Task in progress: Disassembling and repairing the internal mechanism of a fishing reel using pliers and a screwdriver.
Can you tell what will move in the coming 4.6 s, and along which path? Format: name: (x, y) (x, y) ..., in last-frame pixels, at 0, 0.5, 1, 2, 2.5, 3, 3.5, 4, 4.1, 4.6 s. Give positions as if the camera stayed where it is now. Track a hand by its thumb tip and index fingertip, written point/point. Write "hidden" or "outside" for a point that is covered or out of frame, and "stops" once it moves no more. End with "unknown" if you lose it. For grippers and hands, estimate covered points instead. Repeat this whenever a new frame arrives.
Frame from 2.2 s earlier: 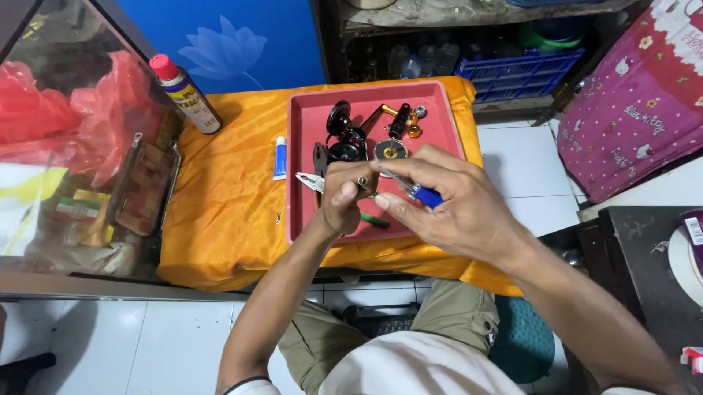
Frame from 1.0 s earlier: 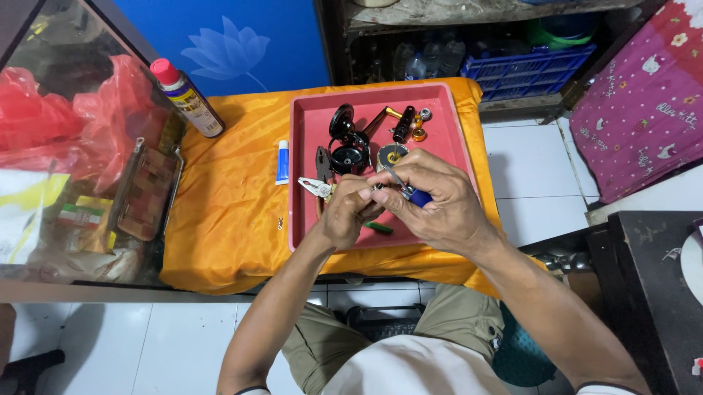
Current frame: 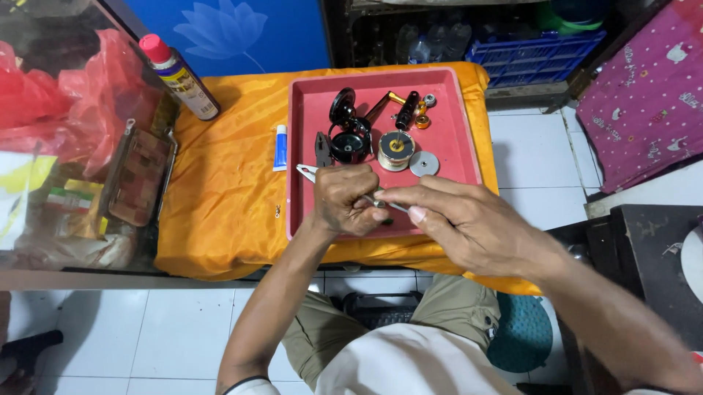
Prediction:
blue folding hex key set: (409, 212) (453, 228) (411, 225) (436, 232) (436, 235) (436, 231) (445, 228) (438, 227) (437, 224) (444, 235)
clear-handled screwdriver: (366, 199) (326, 182) (314, 190) (312, 196) (309, 199) (302, 195) (295, 192) (295, 199) (295, 199) (303, 202)
small metal pinion gear: (378, 203) (395, 216) (397, 223) (393, 217) (393, 216) (392, 218) (398, 218) (397, 211) (395, 209) (397, 231)
left hand: (389, 216)/(361, 209) (398, 222)/(359, 205) (397, 228)/(357, 209) (384, 217)/(362, 207) (382, 213)/(362, 205) (379, 208)/(355, 206) (378, 205)/(356, 204) (375, 202)/(356, 204) (374, 202)/(355, 202) (386, 228)/(367, 216)
right hand: (419, 203)/(383, 194) (428, 231)/(395, 207) (422, 235)/(406, 222) (408, 222)/(392, 228) (404, 219)/(388, 224) (402, 221)/(394, 228) (409, 223)/(410, 233) (407, 216)/(402, 221) (407, 215)/(395, 201) (410, 225)/(383, 224)

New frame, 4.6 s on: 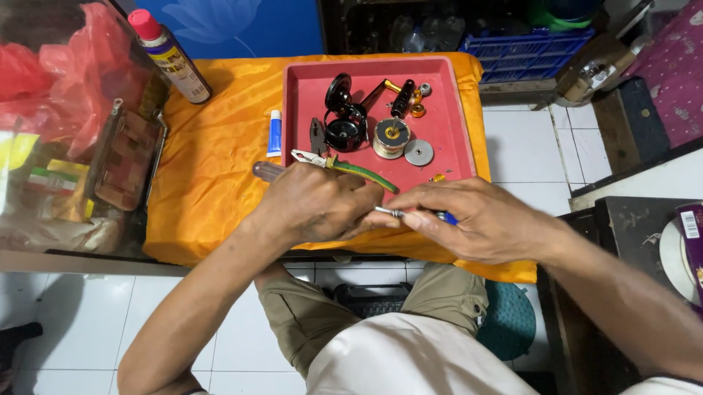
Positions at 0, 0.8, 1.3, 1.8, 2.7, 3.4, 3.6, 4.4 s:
blue folding hex key set: (444, 217) (436, 208) (432, 203) (446, 213) (453, 206) (445, 214) stops
clear-handled screwdriver: (302, 184) (298, 160) (292, 170) (301, 170) hidden hidden hidden hidden
small metal pinion gear: (397, 214) (400, 188) (400, 182) (396, 201) (397, 196) (396, 180) (397, 179) (403, 172)
left hand: (385, 211)/(365, 200) (378, 181)/(357, 178) (379, 172)/(355, 182) (388, 200)/(357, 188) (384, 199)/(385, 216) (391, 183)/(380, 208) (394, 181)/(381, 207) (399, 179)/(388, 204)
right hand: (411, 207)/(383, 207) (410, 201)/(400, 190) (409, 194)/(395, 184) (416, 207)/(391, 202) (404, 205)/(392, 189) (406, 183)/(398, 171) (409, 178)/(399, 169) (411, 171)/(404, 164)

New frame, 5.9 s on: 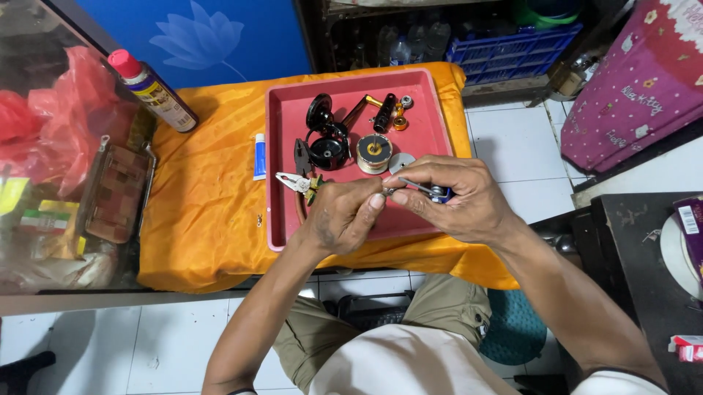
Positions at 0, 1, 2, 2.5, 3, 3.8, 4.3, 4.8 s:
blue folding hex key set: (439, 194) (433, 196) (432, 197) (439, 217) (436, 219) (442, 211) (437, 220) (431, 220)
small metal pinion gear: (388, 191) (386, 197) (383, 197) (384, 195) (379, 198) (380, 205) (388, 213) (388, 211)
left hand: (380, 196)/(378, 216) (378, 199)/(373, 214) (375, 197)/(375, 220) (374, 195)/(369, 221) (375, 202)/(379, 214) (374, 211)/(357, 205) (379, 217)/(362, 207) (382, 216)/(362, 210)
right hand: (390, 192)/(388, 183) (384, 200)/(380, 188) (387, 195)/(379, 194) (389, 194)/(379, 191) (386, 194)/(375, 190) (405, 206)/(384, 204) (407, 213)/(392, 213) (400, 213)/(381, 216)

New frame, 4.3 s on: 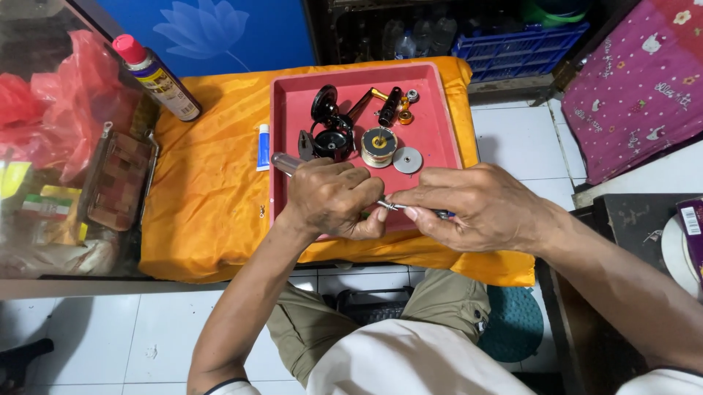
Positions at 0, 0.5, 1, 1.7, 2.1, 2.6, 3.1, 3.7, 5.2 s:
blue folding hex key set: (443, 214) (437, 214) (420, 224) (378, 267) (417, 224) (439, 183) (444, 182) (439, 182) (426, 176)
small metal pinion gear: (392, 206) (392, 204) (385, 198) (375, 191) (380, 185) (384, 179) (382, 188) (382, 201) (369, 175)
left hand: (384, 210)/(366, 200) (386, 209)/(366, 204) (380, 203)/(370, 198) (371, 197)/(364, 195) (375, 188)/(359, 203) (378, 181)/(346, 204) (376, 190)/(344, 206) (374, 199)/(342, 211) (369, 177)/(406, 180)
right hand: (413, 207)/(397, 206) (405, 207)/(386, 209) (393, 204)/(377, 206) (388, 202)/(376, 206) (391, 196)/(385, 190) (395, 172)/(375, 167) (398, 182)/(376, 186) (397, 194)/(390, 214) (373, 182)/(364, 169)

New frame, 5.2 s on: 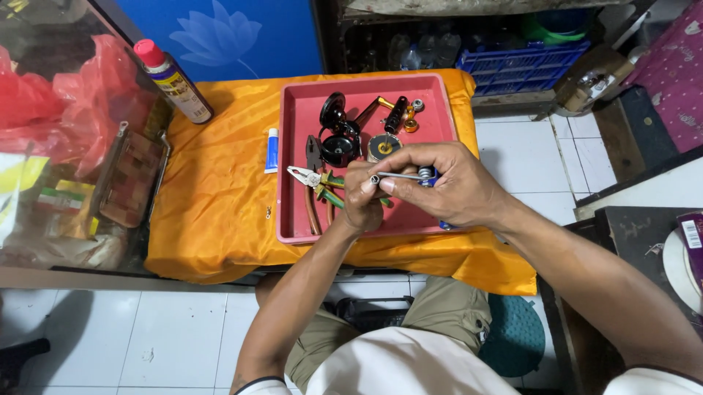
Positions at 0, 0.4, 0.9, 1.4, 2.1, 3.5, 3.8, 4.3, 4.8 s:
blue folding hex key set: (431, 179) (431, 175) (433, 174) (435, 174) (442, 189) (436, 180) (434, 175) (436, 177) (432, 189)
small metal pinion gear: (375, 179) (379, 182) (381, 181) (383, 182) (393, 181) (396, 191) (393, 189) (396, 192) (394, 197)
left hand: (375, 181)/(410, 185) (376, 186)/(384, 202) (377, 184)/(377, 208) (378, 186)/(376, 206) (383, 186)/(362, 203) (387, 198)/(360, 210) (387, 195)/(357, 209) (385, 200)/(355, 209) (382, 204)/(357, 217)
right hand: (380, 184)/(371, 171) (383, 181)/(376, 177) (387, 181)/(380, 178) (390, 181)/(383, 177) (416, 191)/(396, 173) (405, 188)/(422, 204) (400, 184)/(425, 203) (402, 188)/(426, 205) (406, 196)/(415, 206)

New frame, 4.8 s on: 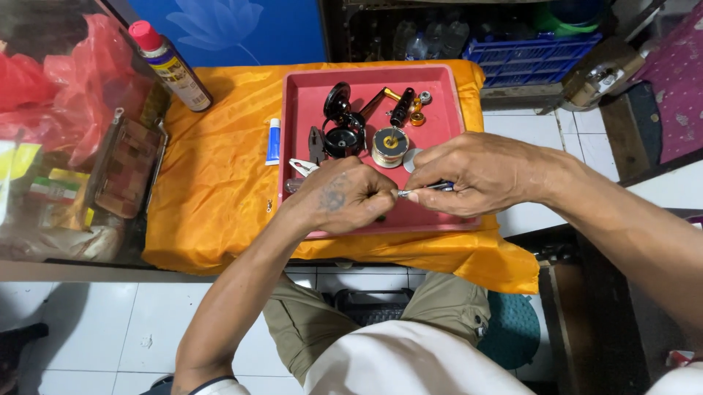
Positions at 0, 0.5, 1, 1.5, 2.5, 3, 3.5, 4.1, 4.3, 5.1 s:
blue folding hex key set: (443, 187) (444, 184) (446, 184) (438, 187) (439, 194) (448, 184) (428, 190) (415, 208) (414, 209) (408, 209)
clear-handled screwdriver: (327, 189) (327, 191) (342, 194) (329, 191) (335, 199) hidden hidden hidden hidden hidden
small metal pinion gear: (403, 194) (402, 195) (401, 188) (397, 188) (398, 205) (383, 185) (381, 173) stops
left hand: (390, 201)/(363, 214) (389, 201)/(362, 213) (393, 193)/(369, 211) (388, 198)/(361, 209) (392, 208)/(364, 217) (378, 185)/(361, 205) (375, 178)/(367, 206) stops
right hand: (415, 193)/(425, 204) (415, 191)/(420, 208) (415, 186)/(403, 196) (405, 189)/(405, 191) (408, 201)/(403, 213) (408, 189)/(396, 189) (383, 179)/(376, 166) (383, 172)/(373, 164) stops

